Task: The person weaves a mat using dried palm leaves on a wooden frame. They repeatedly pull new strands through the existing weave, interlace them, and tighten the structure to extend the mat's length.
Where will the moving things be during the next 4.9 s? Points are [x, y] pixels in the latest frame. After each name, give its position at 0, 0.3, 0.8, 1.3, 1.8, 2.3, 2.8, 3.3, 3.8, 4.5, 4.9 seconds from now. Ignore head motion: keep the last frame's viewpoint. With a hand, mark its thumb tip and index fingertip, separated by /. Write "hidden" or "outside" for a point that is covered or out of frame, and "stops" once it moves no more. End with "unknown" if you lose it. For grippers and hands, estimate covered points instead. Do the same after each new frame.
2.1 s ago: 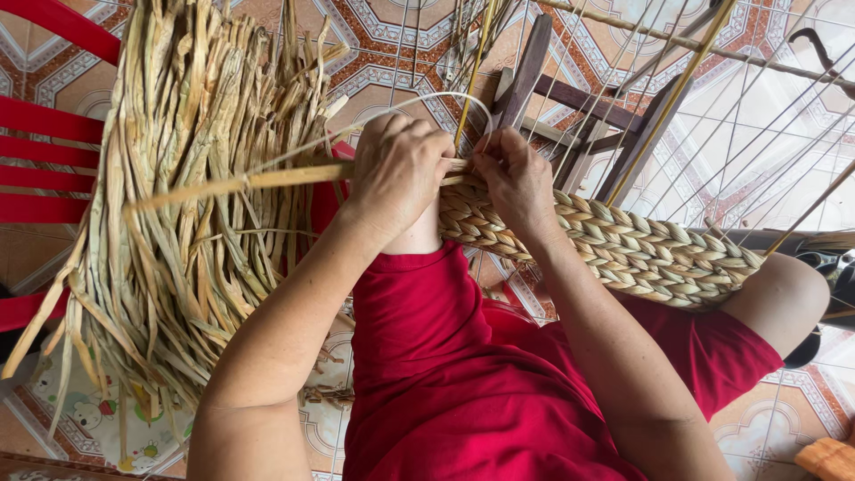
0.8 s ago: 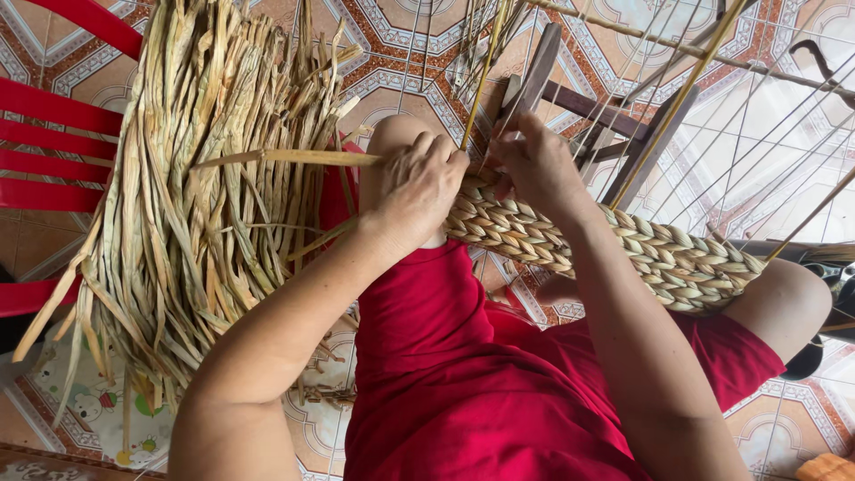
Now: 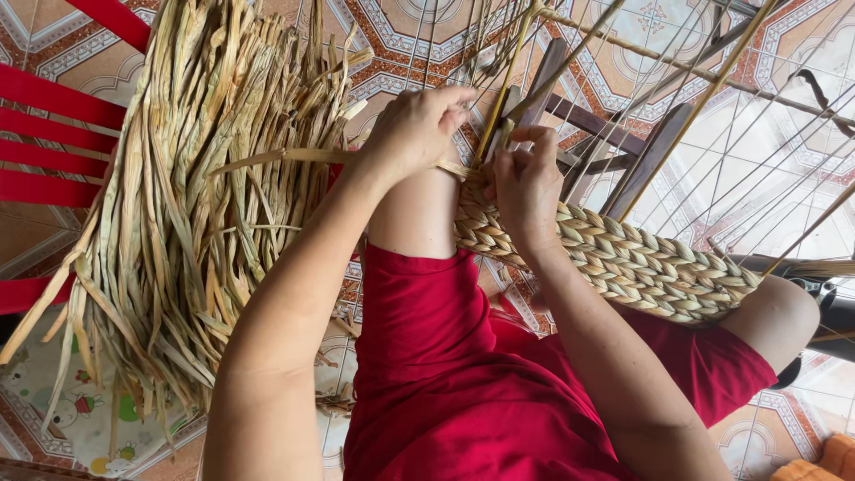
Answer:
woven mat on its strung frame: [608, 261] [610, 259] [580, 251] [553, 243] [545, 238] [550, 240] [544, 254] [594, 259] [565, 254] [548, 251] [554, 255]
long tapering dried leaf strand: [307, 155] [316, 167] [369, 185] [347, 184] [340, 163] [327, 150] hidden hidden hidden [575, 81] [572, 93]
short flat dried leaf strand: [574, 56] [557, 41] [357, 96] [313, 89] [297, 72] [281, 101] [281, 122] [328, 116] [475, 202] [508, 229] [512, 254]
left hand: [466, 108]/[475, 92] [488, 104]/[489, 99] [369, 107]/[383, 106] [454, 192]/[442, 181] [442, 165]/[449, 169] [451, 163]/[461, 153] [442, 166]/[452, 152] [459, 170]/[469, 166] [456, 166]/[457, 156] [462, 167]/[455, 171] [457, 162]/[457, 132]
right hand: [505, 152]/[516, 143] [484, 148]/[473, 147] [447, 158]/[455, 152] [442, 130]/[453, 129] [436, 132]/[451, 130] [439, 152]/[449, 138] [432, 154]/[436, 147] [492, 133]/[495, 106] [491, 156]/[478, 138] [474, 141]/[478, 134] [497, 142]/[494, 123]

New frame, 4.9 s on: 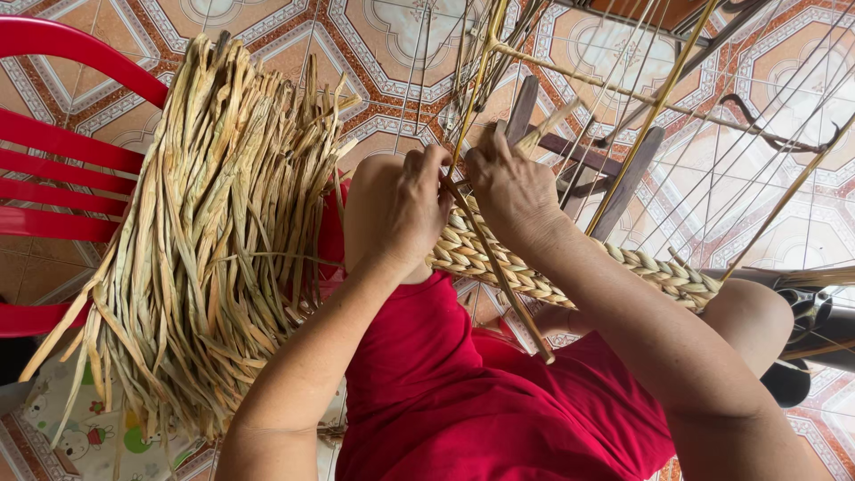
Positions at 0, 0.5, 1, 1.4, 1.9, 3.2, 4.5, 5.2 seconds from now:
woven mat on its strung frame: [541, 274] [566, 260] [549, 254] [585, 252] [635, 273] [658, 283] [577, 257] [577, 257]
long tapering dried leaf strand: [548, 124] [577, 127] [593, 124] [542, 277] [579, 335] [538, 319] [526, 306] [526, 306]
short flat dried leaf strand: [501, 274] [469, 274] [413, 298] [448, 292] [495, 284] [504, 204] [486, 209] [486, 209]
thick tan dried leaf strand: hidden hidden hidden hidden hidden hidden [173, 169] [517, 237]
left hand: [447, 188]/[445, 162] [451, 186]/[457, 182] [448, 187]/[453, 187] [448, 171]/[451, 171] [453, 201]/[470, 189] [484, 180]/[492, 179] [175, 200]/[168, 205] [517, 358]/[511, 346]
right hand: [482, 170]/[479, 153] [477, 165]/[484, 152] [539, 332]/[581, 246] [584, 322]/[578, 298] [508, 220]/[507, 210] [504, 209]/[518, 199] [520, 230]/[515, 217] [515, 184]/[488, 168]

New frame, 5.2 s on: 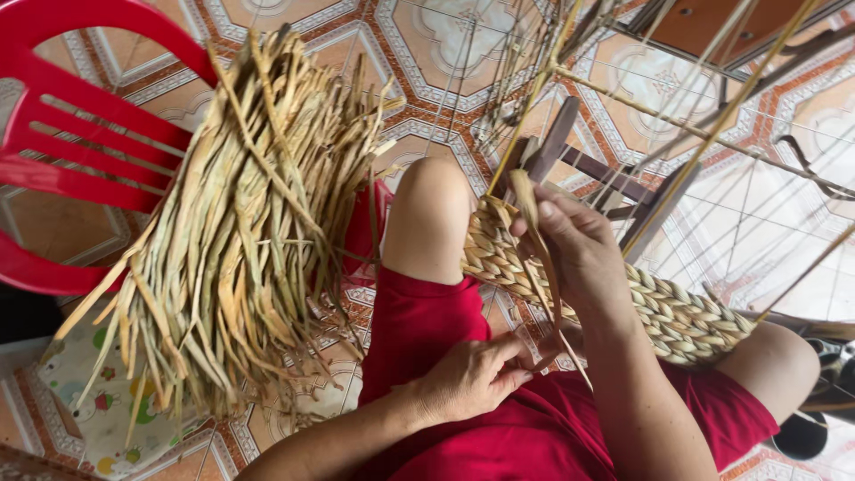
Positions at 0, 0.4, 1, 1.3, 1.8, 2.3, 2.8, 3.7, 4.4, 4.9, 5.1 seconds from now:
woven mat on its strung frame: [635, 301] [635, 301] [639, 285] [624, 284] [616, 287] [648, 298] [599, 283] [587, 282] [600, 293] [600, 288] [589, 287]
long tapering dried leaf strand: [550, 318] [550, 318] [574, 351] [544, 368] [550, 373] [623, 182] [719, 256] [681, 269] [673, 291] [570, 281] [566, 275]
short flat dried leaf strand: [512, 222] [512, 222] [521, 219] [613, 284] [615, 280] hidden hidden hidden hidden hidden hidden
thick tan dried leaf strand: [541, 254] [613, 386] [695, 348] [672, 320] [664, 314] [680, 351] [615, 341] [693, 339] [650, 221] [728, 254] [721, 315]
left hand: [528, 373]/[524, 362] [525, 314]/[522, 307] [496, 199]/[489, 191] [485, 216]/[477, 205] [501, 198]/[494, 189] [514, 204]/[513, 201] [519, 209]/[524, 208] [518, 179]/[511, 167] [535, 211]/[531, 201] [536, 218]/[544, 216] [553, 201]/[548, 209]
right hand: [547, 202]/[519, 182] [704, 267]/[693, 256] [533, 234]/[537, 223] [503, 213]/[507, 197] [491, 266]/[516, 253] [541, 209]/[549, 212] [575, 215]/[578, 192] [566, 277]/[561, 249] [560, 212]/[560, 215] [592, 217]/[590, 203] [574, 248]/[587, 243]

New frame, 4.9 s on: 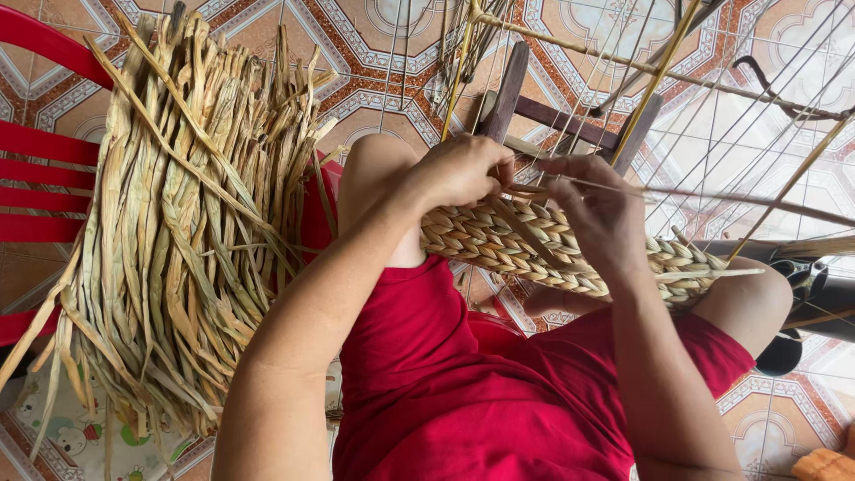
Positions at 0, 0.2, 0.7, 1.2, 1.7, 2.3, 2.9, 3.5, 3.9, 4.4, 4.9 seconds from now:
woven mat on its strung frame: [568, 251] [555, 253] [553, 249] [567, 255] [566, 255] [550, 254] [564, 253] [567, 253] [551, 248] stops
long tapering dried leaf strand: [541, 247] [535, 242] [698, 254] [623, 149] [562, 205] [644, 251] [671, 279] [578, 280] [582, 299] stops
thick tan dried leaf strand: [695, 195] [696, 259] [547, 207] [698, 274] [559, 257] [550, 228] [627, 183] [741, 146] [567, 239] stops
long pale dried leaf strand: [184, 107] [184, 107] [184, 107] [184, 107] [184, 107] [184, 107] [184, 107] [184, 107] [184, 107] [146, 123] [749, 309]
left hand: [501, 187]/[509, 184] [513, 166]/[510, 176] [507, 182]/[516, 172] [509, 180]/[510, 175] [521, 197]/[526, 191] [529, 182]/[531, 178] [527, 194]/[526, 184] [541, 199]/[546, 198] [481, 164]/[488, 149] [181, 162]/[184, 169] [371, 199]/[375, 197]
right hand: [550, 179]/[547, 164] [541, 212]/[554, 205] [554, 231]/[549, 217] [557, 153]/[555, 150] [576, 222]/[587, 200] [543, 253]/[553, 241] [566, 182]/[561, 169] [561, 221]/[589, 207] [615, 238]/[631, 226] [711, 250]/[711, 253] [637, 226]/[627, 186]

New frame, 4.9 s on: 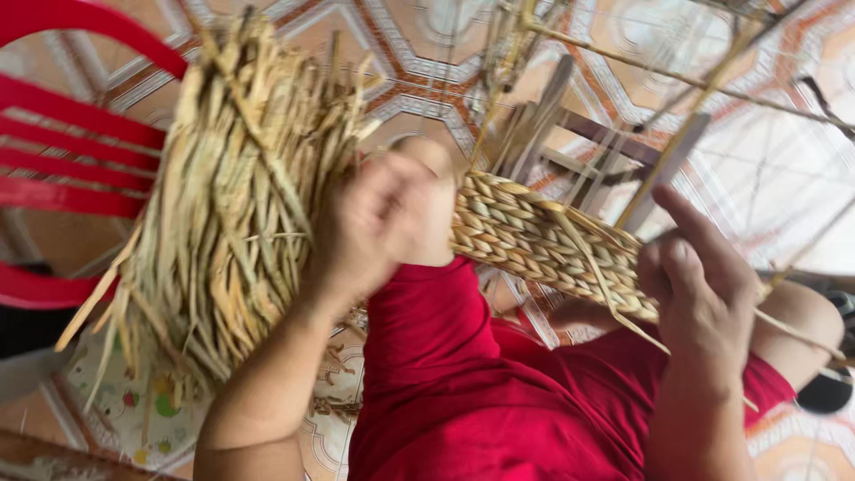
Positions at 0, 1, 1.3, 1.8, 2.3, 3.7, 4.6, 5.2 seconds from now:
woven mat on its strung frame: [588, 254] [598, 268] [583, 263] [601, 275] [603, 272] [597, 271] [611, 277] [601, 270]
long pale dried leaf strand: [788, 327] [779, 305] [763, 299] [770, 309] [782, 311] [794, 319] hidden hidden
left hand: [409, 196]/[414, 194] [562, 218]/[562, 209] [550, 231]/[553, 221] [571, 211]/[578, 214] [569, 202]/[575, 203] [593, 211]/[582, 212] [611, 229]/[631, 224] [615, 208]/[616, 192]
right hand: [674, 240]/[667, 199] [596, 240]/[601, 227] [572, 225]/[581, 213] [598, 291]/[603, 253] [612, 192]/[617, 183] [647, 250]/[654, 234] [651, 248]/[667, 220] [606, 270]/[622, 261]

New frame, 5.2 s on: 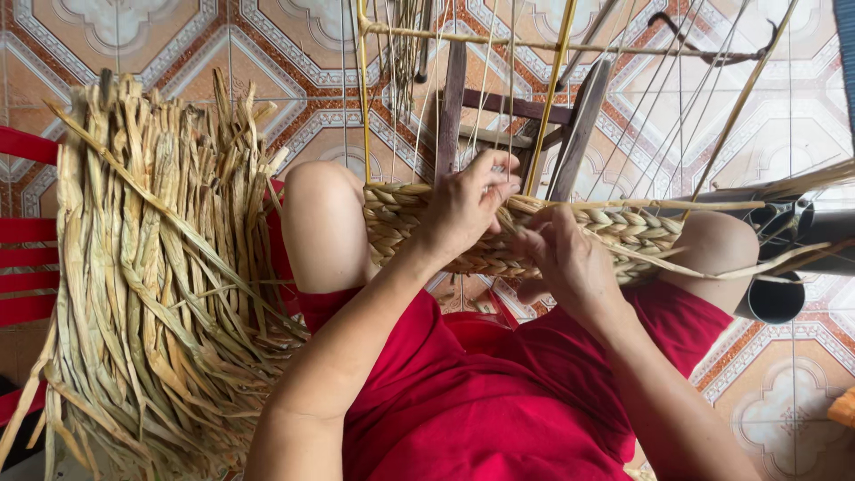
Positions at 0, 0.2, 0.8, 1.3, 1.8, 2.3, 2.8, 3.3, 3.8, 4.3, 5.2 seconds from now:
left hand: [512, 178]/[512, 162] [512, 181]/[516, 174] [526, 208]/[534, 204] [519, 190]/[514, 189] [522, 177]/[518, 180] [521, 190]/[519, 183] [511, 196]/[537, 189] [535, 182]/[528, 185] [532, 187]/[536, 193] [558, 169]/[557, 173] [552, 212]/[556, 208]
right hand: [522, 239]/[536, 225] [533, 235]/[536, 219] [547, 217]/[537, 207] [545, 185]/[558, 172] [547, 165]/[554, 120] [579, 210]/[584, 205] [579, 258]/[593, 223] [568, 212]/[555, 200] [640, 195]/[618, 187] [597, 217]/[608, 210] [558, 211]/[567, 207]

